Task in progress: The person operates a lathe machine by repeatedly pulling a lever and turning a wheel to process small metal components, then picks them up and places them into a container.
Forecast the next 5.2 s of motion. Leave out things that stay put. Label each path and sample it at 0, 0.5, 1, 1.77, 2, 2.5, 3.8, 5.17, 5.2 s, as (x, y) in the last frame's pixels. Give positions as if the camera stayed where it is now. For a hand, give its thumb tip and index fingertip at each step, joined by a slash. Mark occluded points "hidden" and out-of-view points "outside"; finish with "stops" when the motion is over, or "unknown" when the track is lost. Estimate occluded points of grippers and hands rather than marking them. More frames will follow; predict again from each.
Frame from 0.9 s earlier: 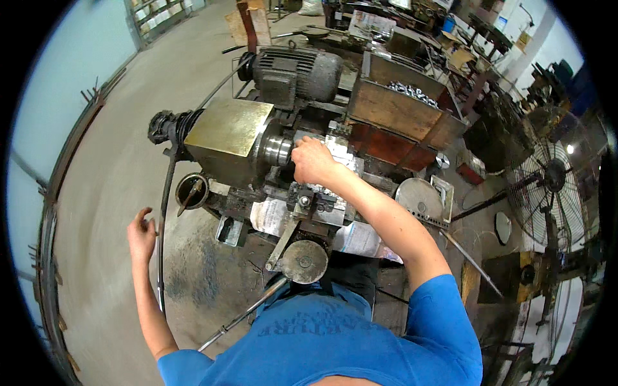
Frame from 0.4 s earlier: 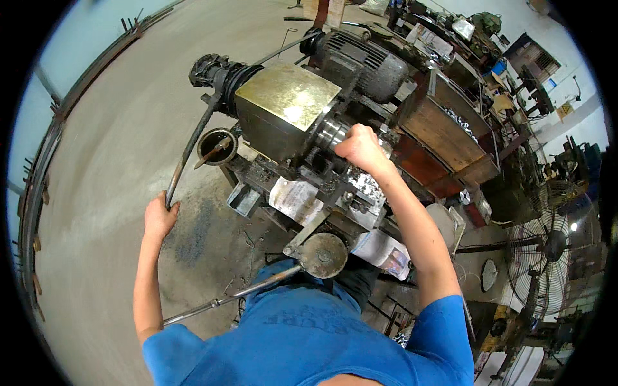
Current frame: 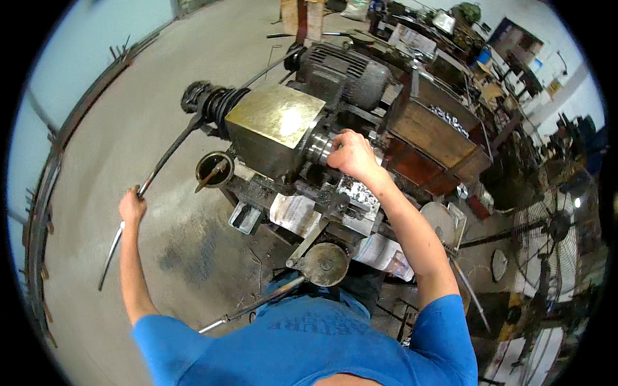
long bent steel clamping lever: (146, 187) (153, 199) stops
straight steel feed lever: (469, 288) (469, 288) (466, 284) (466, 286) (467, 290) (466, 288) (443, 307) (471, 290) (471, 289)
feed wheel with perforated link bar: (439, 224) (439, 224) (434, 231) (435, 232) (434, 232) (435, 232) (431, 232) (424, 232) (422, 232)
black switch handle: hidden (238, 218) (236, 202) (232, 195) (240, 187) (228, 203) (230, 214) (236, 211) (234, 210)
lathe tool carriage: (357, 196) (357, 196) (356, 189) (358, 189) (356, 187) (355, 190) (341, 183) (329, 188) (327, 187)
left hand: (139, 198)/(137, 189) (234, 224)/(233, 215) (232, 207)/(235, 188) (227, 200)/(229, 192) (237, 192)/(236, 191) (227, 205)/(226, 201) (203, 243)/(205, 237) (236, 221)/(229, 215) (235, 222)/(229, 213)
right hand: (335, 157)/(336, 152) (448, 238)/(447, 228) (462, 290)/(472, 280) (460, 292)/(470, 284) (459, 293)/(469, 285) (460, 290)/(471, 283) (441, 328)/(447, 327) (465, 292)/(474, 288) (465, 293)/(474, 288)

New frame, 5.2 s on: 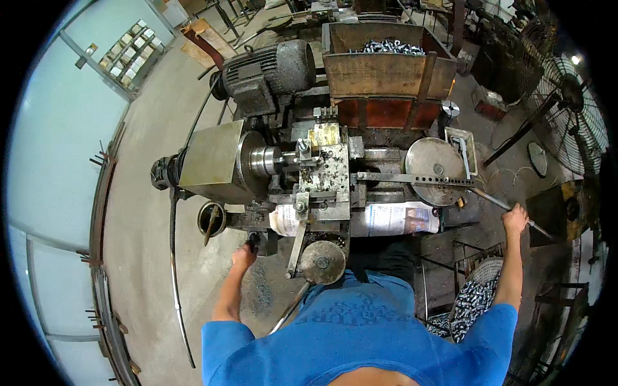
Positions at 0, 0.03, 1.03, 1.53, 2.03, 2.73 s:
long bent steel clamping lever: (173, 266) (173, 266) (187, 266) (184, 252) hidden hidden
left hand: (256, 249)/(248, 247) (255, 250)/(247, 245) (200, 275)/(197, 279) (193, 254)/(193, 248) (216, 236)/(214, 234) (193, 257)/(196, 259)
right hand: (507, 214)/(515, 205) (506, 215)/(515, 205) (287, 174)/(288, 168) (354, 72)/(353, 43) (474, 278)/(480, 274) (476, 275)/(481, 275)

